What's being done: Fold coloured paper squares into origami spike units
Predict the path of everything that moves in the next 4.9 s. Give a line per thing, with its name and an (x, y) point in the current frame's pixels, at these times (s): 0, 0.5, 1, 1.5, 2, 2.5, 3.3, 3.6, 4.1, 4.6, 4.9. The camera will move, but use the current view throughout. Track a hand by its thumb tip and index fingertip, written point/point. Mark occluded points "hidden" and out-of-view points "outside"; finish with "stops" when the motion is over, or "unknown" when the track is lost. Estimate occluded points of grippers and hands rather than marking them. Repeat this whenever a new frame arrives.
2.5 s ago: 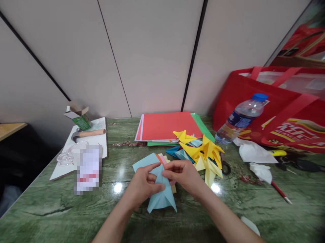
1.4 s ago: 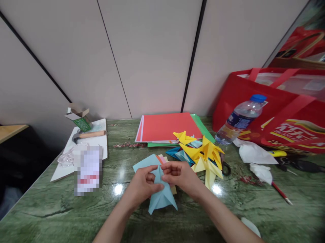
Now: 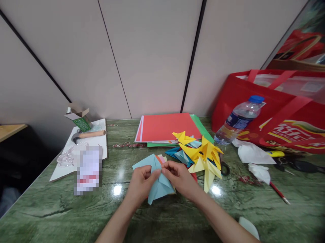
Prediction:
light blue folded origami paper: (160, 183) (153, 175) (148, 169) (162, 175) (159, 171) (159, 171) (160, 170) (159, 173) (160, 174) (159, 172) (159, 171)
left hand: (163, 170)/(152, 180) (154, 165)/(151, 171) (149, 161)/(147, 157) (162, 169)/(162, 157) (155, 169)/(158, 157) (157, 166)/(160, 159) (158, 170)/(162, 160) (156, 166)/(158, 159) (158, 165)/(158, 158) (159, 168)/(159, 166) (158, 168)/(160, 162)
right hand: (161, 170)/(163, 174) (161, 175)/(164, 177) (165, 164)/(166, 169) (161, 169)/(160, 166) (162, 166)/(163, 166) (162, 169)/(162, 174) (163, 167)/(162, 167) (163, 167)/(162, 169) (163, 168)/(161, 170) (163, 167)/(161, 168) (163, 168)/(160, 168)

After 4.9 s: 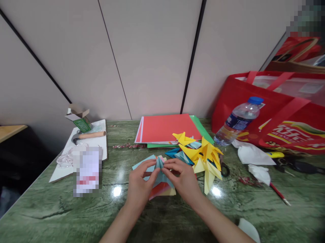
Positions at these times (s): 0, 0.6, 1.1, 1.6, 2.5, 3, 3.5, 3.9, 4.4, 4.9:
light blue folded origami paper: (159, 172) (160, 172) (160, 172) (162, 171) (162, 172) (162, 174) (160, 175) (158, 180) stops
left hand: (158, 169)/(159, 163) (159, 169)/(160, 166) (158, 170)/(160, 171) (161, 172)/(163, 172) (160, 173)/(164, 173) (159, 171)/(162, 167) (159, 171)/(161, 167) (158, 169)/(161, 168) (159, 169)/(160, 171) (160, 169)/(159, 173)

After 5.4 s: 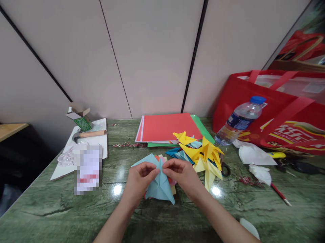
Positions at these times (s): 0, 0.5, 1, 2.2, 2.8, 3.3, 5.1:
light blue folded origami paper: (160, 184) (161, 186) (165, 188) (160, 179) (157, 177) (157, 173) (162, 168)
left hand: (161, 171)/(158, 170) (167, 177)/(157, 186) (171, 181)/(160, 192) (164, 173)/(161, 177) (161, 173)/(159, 174) (163, 174)/(160, 176) (166, 177)/(166, 174)
right hand: (162, 171)/(163, 169) (163, 171)/(158, 167) (161, 169)/(168, 173) (161, 168)/(164, 170) (165, 173)/(160, 170) (162, 177)/(164, 172) unknown

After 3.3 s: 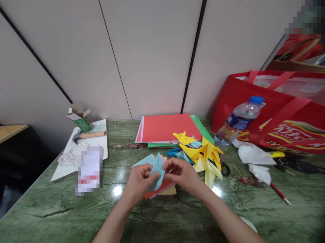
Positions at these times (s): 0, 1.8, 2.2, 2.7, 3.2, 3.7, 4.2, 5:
light blue folded origami paper: (157, 173) (163, 168) (164, 166) (161, 167) (166, 169) (167, 171) (159, 171) (154, 174)
left hand: (164, 174)/(161, 176) (167, 177)/(166, 174) (169, 178)/(169, 169) (167, 175)/(164, 174) (174, 177)/(167, 184) (174, 179)/(171, 189) (160, 178)/(164, 178) (156, 165)/(158, 165)

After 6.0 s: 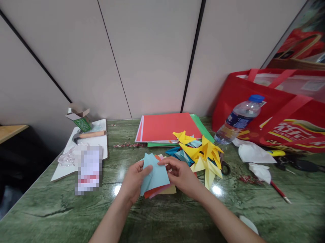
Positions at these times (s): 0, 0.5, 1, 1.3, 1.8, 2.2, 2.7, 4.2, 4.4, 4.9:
light blue folded origami paper: (154, 173) (153, 173) (156, 171) (151, 171) (154, 181) (155, 181) (154, 186) (154, 193) (154, 193) (155, 179)
left hand: (157, 166)/(156, 160) (162, 169)/(162, 165) (156, 168)/(165, 161) (159, 167)/(162, 171) (163, 172)/(163, 177) (159, 171)/(157, 166) (158, 171)/(155, 171) (159, 176)/(165, 173) (161, 175)/(164, 174) (160, 178)/(162, 164)
right hand: (166, 173)/(158, 166) (163, 172)/(163, 168) (165, 169)/(162, 163) (164, 171)/(157, 161) (160, 179)/(159, 167) (162, 176)/(157, 165) (162, 177)/(156, 166) (162, 179)/(162, 174) (161, 179)/(161, 174) (165, 169)/(164, 167)

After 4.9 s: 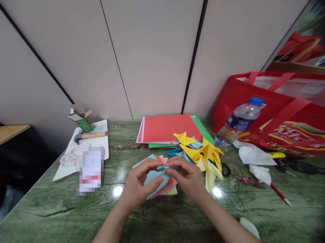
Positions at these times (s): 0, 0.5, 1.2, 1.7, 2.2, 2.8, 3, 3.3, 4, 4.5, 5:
light blue folded origami paper: (157, 180) (157, 177) (163, 159) (160, 158) (166, 158) (162, 158) (163, 159) (163, 161) (166, 165) stops
left hand: (162, 179)/(164, 165) (158, 173)/(164, 171) (158, 168)/(155, 164) (161, 168)/(157, 163) (159, 169)/(159, 164) (159, 169)/(159, 168) (159, 169)/(160, 166) (160, 172)/(160, 168) (165, 171)/(164, 168) (162, 172)/(162, 171) (161, 172)/(160, 168)
right hand: (167, 169)/(165, 168) (165, 173)/(162, 169) (169, 163)/(172, 153) (165, 167)/(167, 164) (164, 167)/(162, 168) (161, 171)/(162, 171) (161, 172)/(164, 166) (168, 166)/(168, 158) (166, 170)/(163, 172) (165, 171)/(163, 173) (166, 169)/(166, 173)

